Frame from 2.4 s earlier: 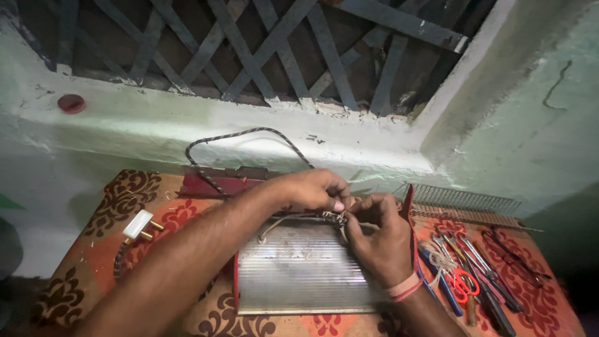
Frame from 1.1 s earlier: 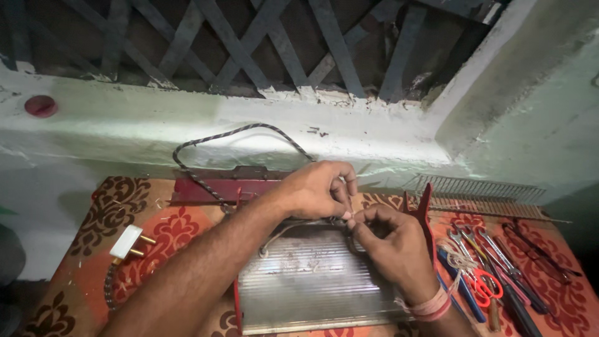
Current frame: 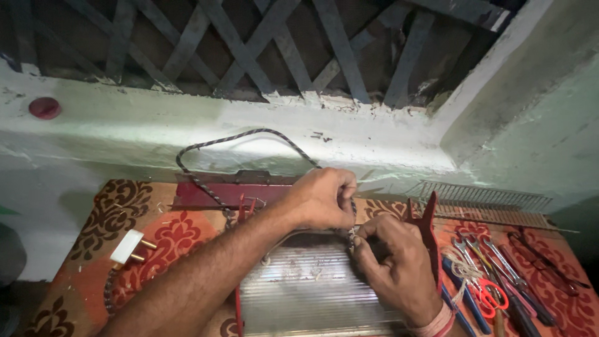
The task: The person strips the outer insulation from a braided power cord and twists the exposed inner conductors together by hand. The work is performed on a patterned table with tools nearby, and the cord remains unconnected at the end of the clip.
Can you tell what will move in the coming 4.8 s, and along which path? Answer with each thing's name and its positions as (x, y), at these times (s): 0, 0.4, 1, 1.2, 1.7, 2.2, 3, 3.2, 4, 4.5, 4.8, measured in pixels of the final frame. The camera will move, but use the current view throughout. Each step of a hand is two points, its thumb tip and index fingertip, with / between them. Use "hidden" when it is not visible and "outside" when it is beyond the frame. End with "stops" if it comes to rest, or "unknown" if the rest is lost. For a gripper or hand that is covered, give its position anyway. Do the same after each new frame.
left hand: (347, 215)/(340, 203) (351, 221)/(355, 203) (347, 216)/(346, 201) (348, 217)/(344, 205) (352, 216)/(341, 210) (344, 217)/(348, 214) (345, 215)/(352, 208) (345, 217)/(349, 207) (344, 215)/(344, 190) (339, 216)/(339, 192) (346, 221)/(339, 195)
right hand: (358, 242)/(365, 237) (360, 238)/(362, 228) (361, 227)/(362, 216) (363, 227)/(364, 217) (369, 219)/(363, 210) (366, 217)/(357, 212) (363, 224)/(360, 214) (364, 226)/(360, 219) (358, 227)/(356, 222) stops

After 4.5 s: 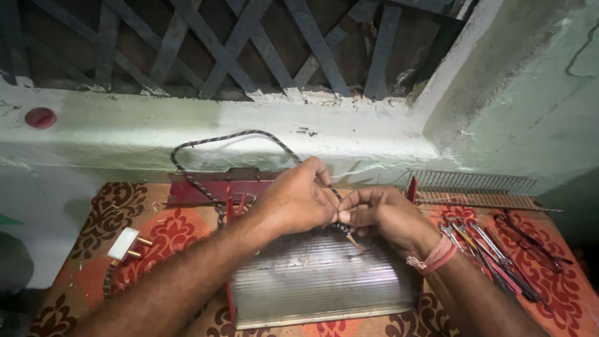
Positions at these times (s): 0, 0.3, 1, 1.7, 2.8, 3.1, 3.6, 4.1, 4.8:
left hand: (323, 206)/(323, 184) (329, 211)/(322, 186) (325, 243)/(320, 213) (330, 214)/(331, 191) (330, 210)/(334, 192) (334, 214)/(346, 206) (336, 222)/(343, 215) stops
right hand: (344, 215)/(341, 213) (344, 213)/(340, 212) (349, 211)/(340, 207) (352, 209)/(348, 207) (347, 216)/(347, 211) (345, 223)/(349, 215) (340, 231)/(339, 220) (349, 226)/(349, 216) (347, 230)/(347, 221)

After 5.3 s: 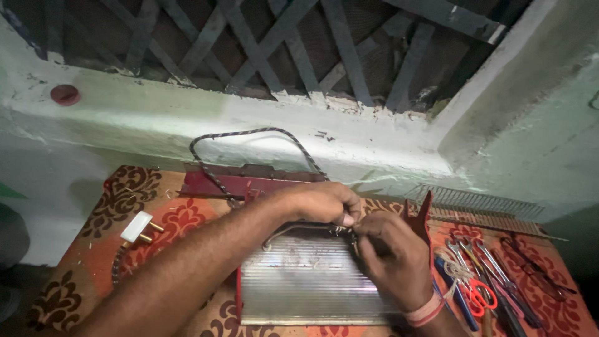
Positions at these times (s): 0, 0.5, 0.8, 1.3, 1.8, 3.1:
right hand: (362, 238)/(362, 227) (350, 243)/(354, 232) (351, 244)/(353, 231) (352, 245)/(354, 235) (352, 247)/(355, 234) (362, 247)/(367, 239)

